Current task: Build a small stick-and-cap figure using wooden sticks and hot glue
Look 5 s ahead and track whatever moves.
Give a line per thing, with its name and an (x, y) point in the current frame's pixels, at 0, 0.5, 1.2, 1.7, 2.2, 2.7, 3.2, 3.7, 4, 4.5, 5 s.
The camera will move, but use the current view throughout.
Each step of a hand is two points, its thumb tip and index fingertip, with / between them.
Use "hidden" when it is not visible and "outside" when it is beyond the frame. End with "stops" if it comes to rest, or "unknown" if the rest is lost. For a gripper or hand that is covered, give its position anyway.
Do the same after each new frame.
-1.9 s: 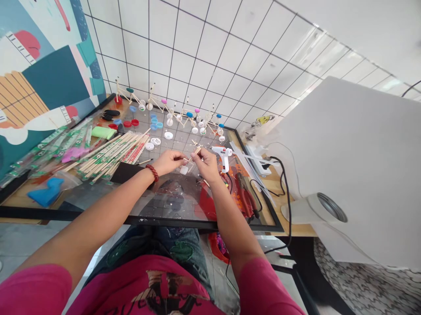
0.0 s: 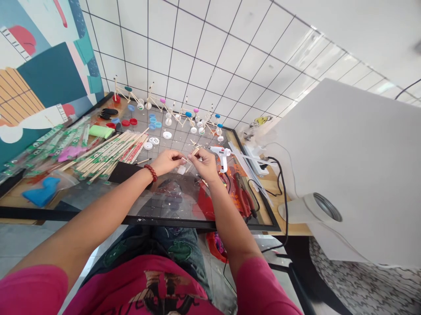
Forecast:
wooden stick figure with white cap: (187, 159) (187, 159) (187, 159) (187, 159) (187, 158) (185, 155) (180, 150) (188, 163) (188, 162) stops
left hand: (190, 162)/(185, 164) (191, 161)/(185, 163) (189, 161)/(184, 164) (190, 161)/(183, 164) (190, 161)/(184, 164) (187, 157)/(182, 157) (184, 152)/(178, 153) (188, 166)/(186, 165) (188, 164)/(185, 164) stops
right hand: (186, 154)/(191, 161) (186, 154)/(190, 161) (185, 154)/(189, 161) (186, 153)/(191, 162) (186, 153)/(190, 162) (204, 145)/(196, 147) (196, 145)/(195, 147) (195, 146)/(189, 157) (188, 151)/(193, 159) stops

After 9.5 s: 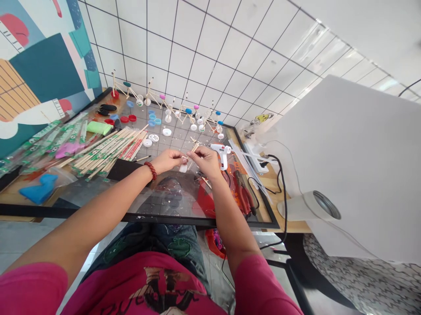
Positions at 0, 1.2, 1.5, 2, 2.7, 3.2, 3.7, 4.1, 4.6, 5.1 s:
wooden stick figure with white cap: (188, 157) (188, 158) (189, 158) (189, 158) (187, 157) (181, 147) (187, 158) stops
left hand: (189, 161)/(185, 165) (190, 160)/(186, 164) (191, 161)/(187, 164) (190, 162)/(187, 164) (191, 159)/(186, 163) (184, 146)/(181, 149) (191, 157)/(186, 161) (191, 156)/(186, 160) (189, 162)/(186, 158) (189, 162)/(185, 159)
right hand: (186, 151)/(190, 158) (186, 152)/(189, 156) (185, 152)/(190, 158) (185, 152)/(189, 158) (196, 147)/(189, 154) (190, 148)/(195, 146) (193, 142)/(193, 152) (190, 149)/(191, 151) (186, 149)/(191, 155) (183, 151)/(189, 156)

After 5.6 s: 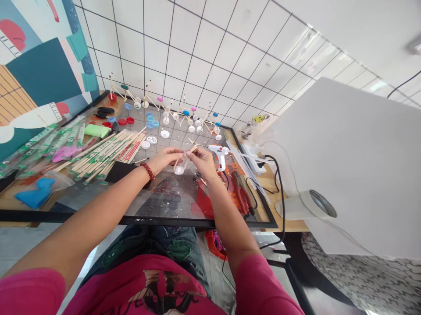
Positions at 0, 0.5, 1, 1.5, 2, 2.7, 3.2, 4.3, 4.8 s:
wooden stick figure with white cap: (184, 159) (184, 160) (184, 161) (184, 161) (184, 161) (181, 151) (179, 154) (183, 159) (183, 159)
left hand: (186, 157)/(184, 154) (187, 163)/(184, 162) (187, 166)/(185, 162) (188, 164)/(185, 163) (188, 164)/(185, 163) (186, 156)/(182, 149) (184, 153)/(179, 151) (188, 160)/(182, 161) (188, 161)/(182, 160)

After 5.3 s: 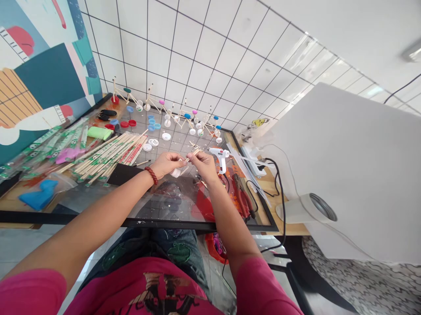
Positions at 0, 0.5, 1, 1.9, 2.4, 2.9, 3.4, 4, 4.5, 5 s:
wooden stick figure with white cap: (185, 162) (184, 156) (184, 154) (182, 152) (181, 157) (181, 158) (181, 159) (181, 158) (181, 159) (187, 146)
right hand: (187, 153)/(189, 161) (183, 156)/(186, 161) (183, 156)/(185, 160) (188, 152)/(189, 154) (182, 158)/(185, 159) (181, 159)/(184, 160) (181, 159)/(184, 160) (180, 160)/(184, 161) (181, 159)/(183, 160) (188, 146)/(190, 149)

